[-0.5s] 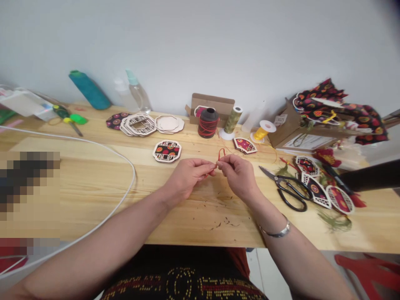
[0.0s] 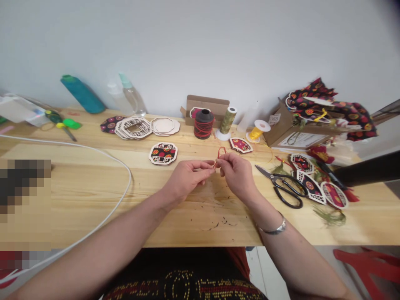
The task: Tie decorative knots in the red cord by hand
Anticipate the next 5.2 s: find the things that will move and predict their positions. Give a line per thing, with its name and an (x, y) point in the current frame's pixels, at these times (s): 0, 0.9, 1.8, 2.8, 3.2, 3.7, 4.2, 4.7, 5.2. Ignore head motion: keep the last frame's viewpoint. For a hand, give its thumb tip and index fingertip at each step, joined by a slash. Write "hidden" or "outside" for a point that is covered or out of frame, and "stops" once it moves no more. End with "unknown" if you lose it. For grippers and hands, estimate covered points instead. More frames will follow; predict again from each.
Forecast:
left hand: (217, 170)/(217, 172) (216, 172)/(217, 175) (210, 175)/(213, 163) (217, 174)/(216, 160) (215, 172)/(218, 167) (202, 166)/(204, 153) (216, 173)/(222, 167) (214, 168)/(215, 170) (214, 168)/(215, 169)
right hand: (218, 159)/(217, 165) (215, 159)/(216, 167) (214, 158)/(217, 165) (213, 162)/(214, 168) (214, 163)/(214, 168) (214, 162)/(215, 168) (212, 165)/(212, 170) stops

